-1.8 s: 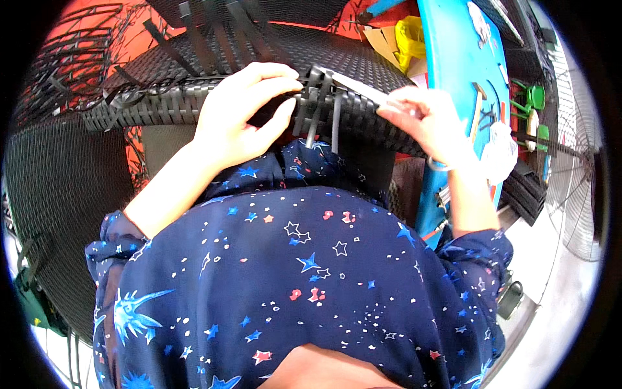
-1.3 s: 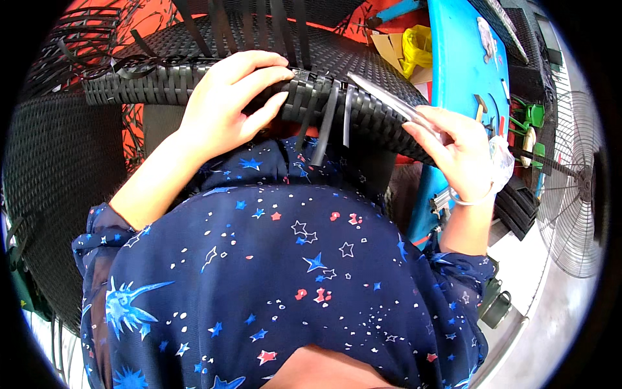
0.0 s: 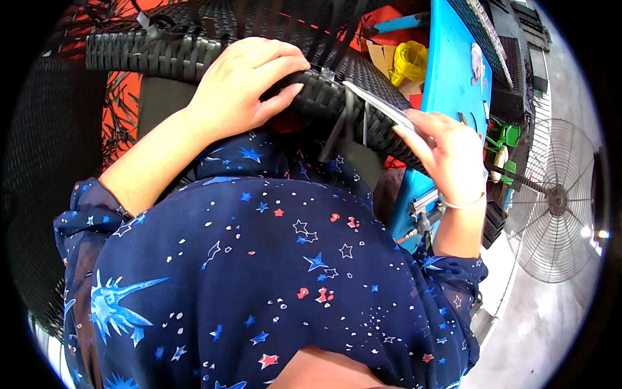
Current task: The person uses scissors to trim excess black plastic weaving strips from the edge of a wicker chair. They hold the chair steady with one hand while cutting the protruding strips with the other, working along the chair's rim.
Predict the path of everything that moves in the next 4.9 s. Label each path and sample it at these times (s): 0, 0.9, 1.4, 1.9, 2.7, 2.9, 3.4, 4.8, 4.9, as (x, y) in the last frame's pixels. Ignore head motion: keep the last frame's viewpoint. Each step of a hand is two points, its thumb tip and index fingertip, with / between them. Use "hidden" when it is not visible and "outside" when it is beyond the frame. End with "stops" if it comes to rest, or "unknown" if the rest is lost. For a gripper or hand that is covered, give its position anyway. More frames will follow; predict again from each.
slim metal weaving tool: (387, 109) (399, 115) (386, 140) (377, 107) (382, 113) (377, 119) (385, 112) (390, 115) (371, 112)
black wicker chair panel: (292, 41) (333, 60) (296, 79) (294, 85) (301, 92) (297, 91) (298, 94) (274, 81) (274, 79)
left hand: (291, 86)/(303, 64) (309, 106)/(338, 75) (351, 62)/(340, 51) (348, 57)/(340, 52) (346, 63)/(337, 55) (343, 62)/(339, 55) (331, 66)/(335, 57) (178, 89)/(207, 46) (177, 90)/(207, 45)
right hand: (398, 134)/(409, 118) (432, 143)/(417, 121) (417, 169)/(405, 145) (412, 127)/(393, 108) (420, 128)/(399, 115) (413, 138)/(394, 122) (413, 121)/(392, 112) (422, 137)/(404, 122) (413, 135)/(396, 117)

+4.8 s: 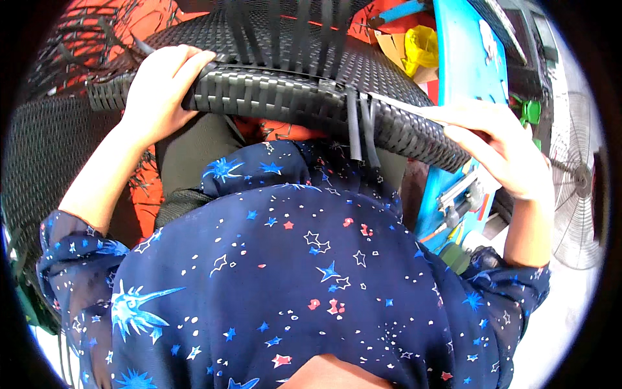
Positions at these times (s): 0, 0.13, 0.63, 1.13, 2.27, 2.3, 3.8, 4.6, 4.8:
slim metal weaving tool: (408, 108) (386, 107) (408, 99) (417, 97) (433, 106) (433, 104) (447, 123) (451, 129) (453, 118)
black wicker chair panel: (287, 76) (285, 74) (302, 78) (311, 80) (322, 84) (322, 84) (340, 96) stops
left hand: (190, 96)/(209, 53) (189, 98)/(208, 52) (195, 91)/(220, 48) (201, 92)/(231, 49) (213, 90)/(240, 50) (213, 90)/(240, 50) (230, 119)/(269, 69) stops
right hand: (445, 133)/(425, 115) (434, 132)/(414, 111) (442, 110)/(423, 103) (447, 96)/(428, 94) (460, 104)/(439, 100) (456, 105)/(433, 100) (469, 135)/(453, 121) (475, 129)/(459, 119) (474, 130)/(458, 120)

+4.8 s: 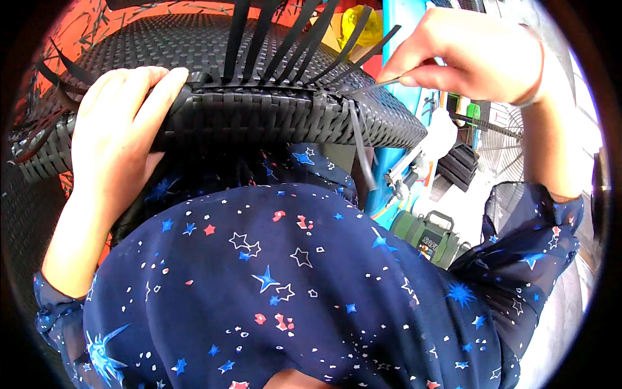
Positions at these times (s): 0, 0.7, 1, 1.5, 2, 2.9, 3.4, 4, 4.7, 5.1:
slim metal weaving tool: (381, 84) (374, 90) (371, 94) (347, 111) (371, 125) (375, 94) (377, 91) (362, 122) (346, 119) (330, 117)
black wicker chair panel: (258, 87) (256, 88) (255, 91) (245, 99) (237, 93) (258, 94) (260, 97) (257, 108) (244, 89) (240, 86)
left hand: (147, 133)/(177, 72) (149, 132)/(179, 74) (152, 136)/(182, 77) (155, 139)/(180, 85) (146, 136)/(169, 83) (152, 130)/(181, 76) (152, 137)/(181, 79) (158, 148)/(185, 94) (150, 124)/(180, 72) (150, 120)/(178, 67)
right hand: (407, 91)/(387, 85) (404, 96)/(386, 89) (398, 98)/(382, 93) (375, 123)/(361, 112) (411, 142)/(385, 120) (399, 97)/(382, 88) (398, 100)/(376, 92) (386, 129)/(373, 119) (373, 149)/(361, 127) (341, 152)/(340, 129)

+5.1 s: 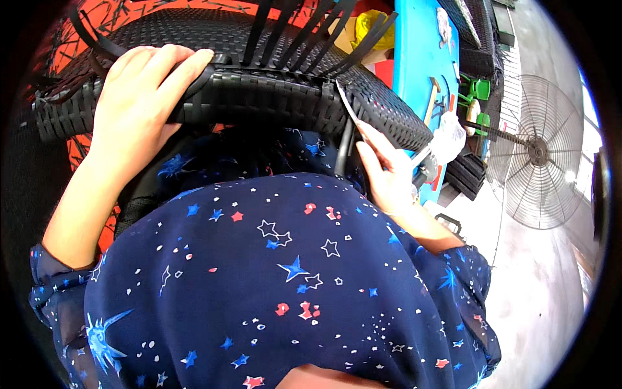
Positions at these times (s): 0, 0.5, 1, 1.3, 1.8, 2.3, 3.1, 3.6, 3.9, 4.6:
slim metal weaving tool: (351, 112) (379, 103) (385, 107) (382, 103) (353, 105) (343, 112) (367, 84) (382, 75) (394, 82) (388, 85)
black wicker chair panel: (267, 74) (270, 70) (274, 66) (272, 66) (270, 60) (263, 54) (273, 61) (279, 68) (281, 65) (280, 71)
left hand: (169, 103)/(206, 50) (176, 91)/(210, 43) (176, 86)/(212, 40) (175, 84)/(211, 38) (173, 81)/(207, 32) (162, 79)/(199, 27) (162, 82)/(200, 30) (149, 99)/(189, 37) (152, 94)/(193, 34) (158, 97)/(197, 38)
right hand: (360, 147)/(360, 125) (405, 129)/(393, 110) (411, 133)/(399, 115) (409, 129)/(396, 111) (359, 136)/(360, 114) (336, 142)/(342, 122) (398, 108)/(388, 91) (417, 85)/(392, 70) (424, 95)/(397, 77) (417, 88)/(395, 77)

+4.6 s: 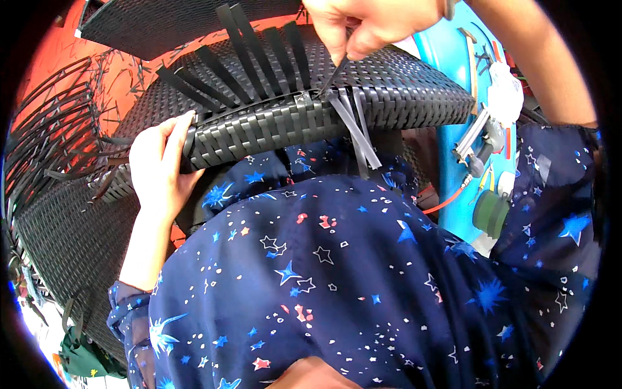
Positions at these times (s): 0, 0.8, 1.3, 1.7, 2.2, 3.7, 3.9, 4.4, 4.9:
slim metal weaving tool: (339, 68) (326, 70) (327, 46) (329, 53) (334, 82) (331, 54) (332, 54) (345, 60) (332, 58)
black wicker chair panel: (276, 98) (262, 94) (273, 93) (273, 94) (267, 95) hidden (270, 91) stops
right hand: (362, 53)/(348, 54) (359, 68)/(348, 66) (355, 52)/(347, 59) (347, 52)/(346, 58) (360, 77)/(351, 71) (344, 45)/(335, 53) (342, 48)/(334, 57) (373, 58)/(355, 62) (348, 54)/(338, 58)

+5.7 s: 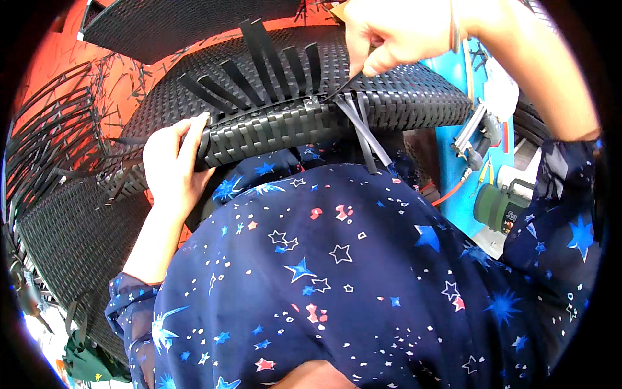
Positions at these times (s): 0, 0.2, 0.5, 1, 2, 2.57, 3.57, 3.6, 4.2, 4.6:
slim metal weaving tool: (350, 79) (353, 84) (354, 85) (334, 81) (344, 101) (335, 93) (352, 89) (349, 91) (369, 101) (376, 122)
black wicker chair panel: (284, 101) (284, 95) (282, 90) (269, 90) (275, 83) (270, 84) (262, 85) (259, 86) (267, 86) (263, 89)
left hand: (205, 156)/(206, 112) (205, 151)/(206, 108) (202, 148)/(202, 106) (203, 142)/(207, 100) (201, 139)/(200, 92) (198, 138)/(196, 88) (288, 98)/(281, 73) (286, 98)/(278, 74) (271, 113)/(266, 89) (288, 135)/(285, 99)
right hand: (370, 77)/(367, 74) (376, 80)/(371, 73) (377, 83)/(366, 72) (374, 90)/(367, 78) (366, 125)/(356, 104) (361, 117)/(348, 96) (383, 103)/(365, 85) (381, 107)/(362, 88) (396, 127)/(384, 105) (394, 137)/(383, 118)

